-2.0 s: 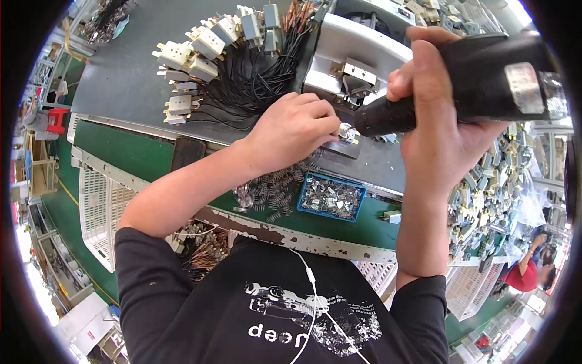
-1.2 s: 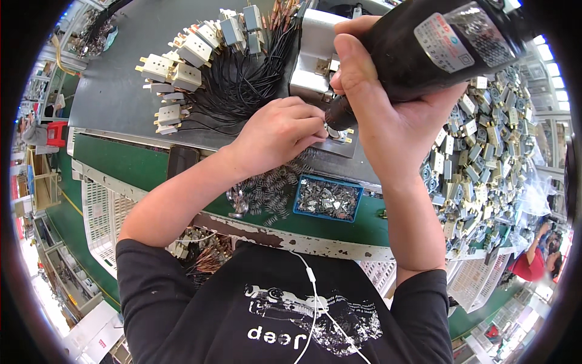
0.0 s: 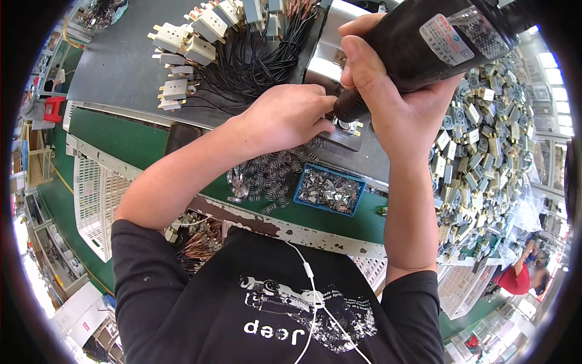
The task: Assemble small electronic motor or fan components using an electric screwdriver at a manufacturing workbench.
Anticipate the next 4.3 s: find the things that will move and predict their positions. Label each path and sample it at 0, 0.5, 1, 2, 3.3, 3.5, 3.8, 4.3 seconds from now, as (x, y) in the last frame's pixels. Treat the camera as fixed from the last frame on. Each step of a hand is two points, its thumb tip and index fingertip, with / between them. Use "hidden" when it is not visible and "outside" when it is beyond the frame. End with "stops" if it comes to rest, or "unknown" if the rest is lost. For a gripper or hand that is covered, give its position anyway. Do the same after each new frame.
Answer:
black electric screwdriver: (423, 50) (424, 53) (479, 118) (476, 73) stops
grey plug housing with brass pins: hidden hidden hidden (396, 137) (348, 118) (338, 120) (342, 125) (342, 125)
small coil spring: hidden hidden hidden hidden (313, 97) (311, 101) (328, 101) (302, 92)
left hand: (332, 128)/(325, 114) (331, 129)/(325, 114) (341, 139)/(349, 122) (264, 79)/(272, 68) (302, 100)/(307, 92) (300, 102)/(305, 93) (312, 107)/(320, 95) (276, 95)/(290, 86)
right hand: (348, 64)/(374, 26) (348, 47)/(365, 36) (449, 61)/(500, 31) (396, 141)/(402, 131) (352, 132)/(346, 100) (350, 133)/(344, 112) (330, 117)/(334, 94) (325, 109)/(325, 102)

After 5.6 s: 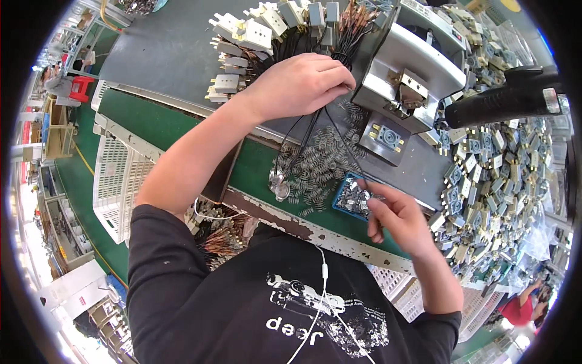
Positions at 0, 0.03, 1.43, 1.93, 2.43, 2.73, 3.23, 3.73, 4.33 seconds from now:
black electric screwdriver: (505, 102) (505, 102) (505, 102) (505, 102) (505, 102) (505, 102) (505, 102) (505, 102) (506, 114)
round metal cap with black wire: (375, 202) (380, 197) (411, 170) (406, 152) (405, 154) (396, 165) (380, 175) (387, 135) (385, 135)
left hand: (340, 93)/(344, 86) (340, 94)/(345, 86) (363, 158)/(369, 151) (369, 152)/(366, 143) (361, 152)/(362, 146) (362, 163)/(356, 152) (360, 176)/(365, 159) (373, 137)/(388, 128) (371, 137)/(386, 129)
right hand: (366, 203)/(355, 186) (372, 199)/(362, 181) (402, 175)/(400, 154) (408, 156)/(399, 135) (415, 156)/(403, 148) (393, 172)/(393, 148) (397, 179)/(396, 153) (533, 144)/(563, 138) unknown

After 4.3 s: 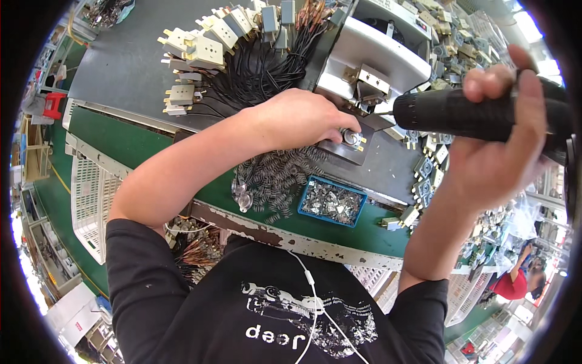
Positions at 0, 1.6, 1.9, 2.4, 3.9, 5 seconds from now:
black electric screwdriver: (482, 114) (459, 87) (462, 115) (454, 112) (452, 142) (458, 58)
left hand: (335, 139)/(351, 130) (335, 141)/(350, 131) (338, 141)/(352, 129) (337, 142)/(349, 130) (338, 153)/(351, 144) (333, 214)/(341, 210)
right hand: (528, 95)/(525, 58) (440, 46)/(461, 29) (445, 76)/(453, 68) (425, 76)/(435, 67) (474, 103)/(465, 79) (432, 16)/(427, 4)

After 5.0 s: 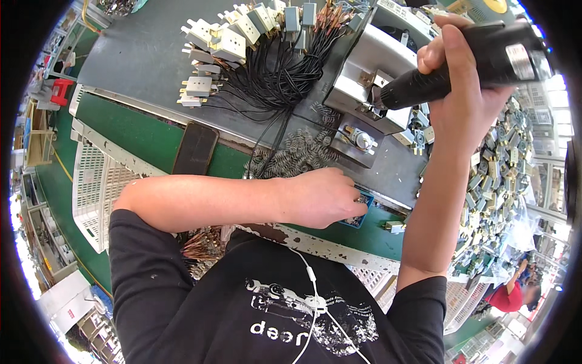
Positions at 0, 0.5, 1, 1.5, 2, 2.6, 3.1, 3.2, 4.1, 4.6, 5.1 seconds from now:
black electric screwdriver: (466, 67) (475, 112) (472, 122) (462, 115) (456, 95) (441, 88) (490, 134) (490, 118) (476, 110) stops
grey plug housing with brass pins: (361, 140) (361, 140) (361, 140) (361, 140) (361, 140) (361, 140) (366, 147) (364, 153) (348, 122) (359, 153) (250, 12)
round metal cap with black wire: (362, 139) (362, 139) (362, 139) (362, 139) (362, 139) (362, 139) (365, 145) (363, 151) (346, 119) (356, 150) hidden
left hand: (339, 214)/(346, 210) (344, 150)/(347, 146) (341, 145)/(343, 140) (341, 143)/(341, 141) (341, 145)/(342, 141) (345, 144)/(341, 130) (350, 152)/(362, 135) (344, 155)/(363, 142) (329, 133)/(349, 104) (341, 161)/(361, 149) (270, 17)/(279, 4)
right hand: (445, 28)/(440, 16) (462, 66)/(464, 53) (446, 86)/(456, 78) (426, 86)/(447, 78) (405, 63)/(424, 60) (382, 67)/(398, 62) (495, 96)/(496, 81) (485, 90)/(489, 81) (413, 151)/(418, 133) (418, 149)/(422, 129) (426, 161)/(432, 140)

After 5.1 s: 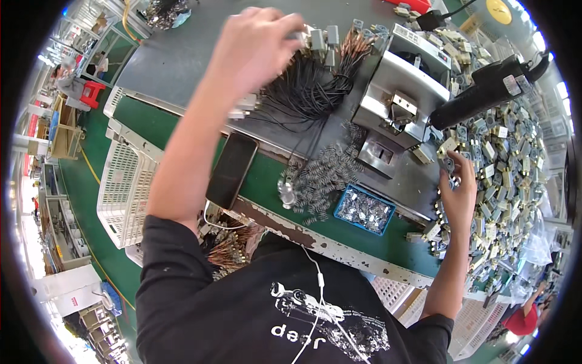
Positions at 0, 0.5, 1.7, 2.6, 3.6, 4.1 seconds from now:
grey plug housing with brass pins: (448, 164) (407, 175) (386, 153) stops
small coil spring: hidden hidden (333, 114) (342, 131) (364, 154) (375, 165)
left hand: (311, 43)/(318, 33) (332, 127)/(338, 123) (333, 124)/(336, 115) (333, 139)/(336, 128) (377, 152)/(381, 147) (357, 175)/(371, 167)
right hand: (445, 175)/(448, 154) (405, 190)/(420, 163) (308, 176)/(314, 166) (349, 169)/(341, 155) (380, 201)/(382, 177) (388, 202)/(384, 177)

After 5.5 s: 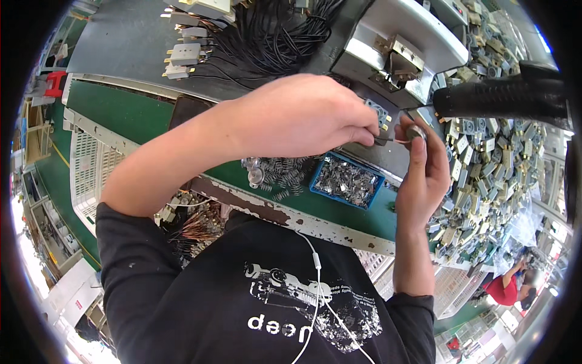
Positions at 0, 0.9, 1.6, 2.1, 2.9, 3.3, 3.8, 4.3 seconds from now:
black electric screwdriver: (505, 97) (505, 97) (505, 97) (518, 114) (505, 67) (503, 77) (499, 113) (489, 113)
round metal cap with black wire: (416, 134) (397, 149) (390, 112) (376, 114) stops
left hand: (359, 142)/(357, 131) (358, 152)/(351, 132) (368, 116)/(389, 102) (360, 117)/(372, 104) (361, 121)/(376, 107) (359, 122)/(373, 109) (362, 118)/(374, 105) (364, 118)/(376, 105)
right hand: (410, 141)/(405, 120) (395, 159)/(402, 131) (506, 170)/(539, 146) unknown

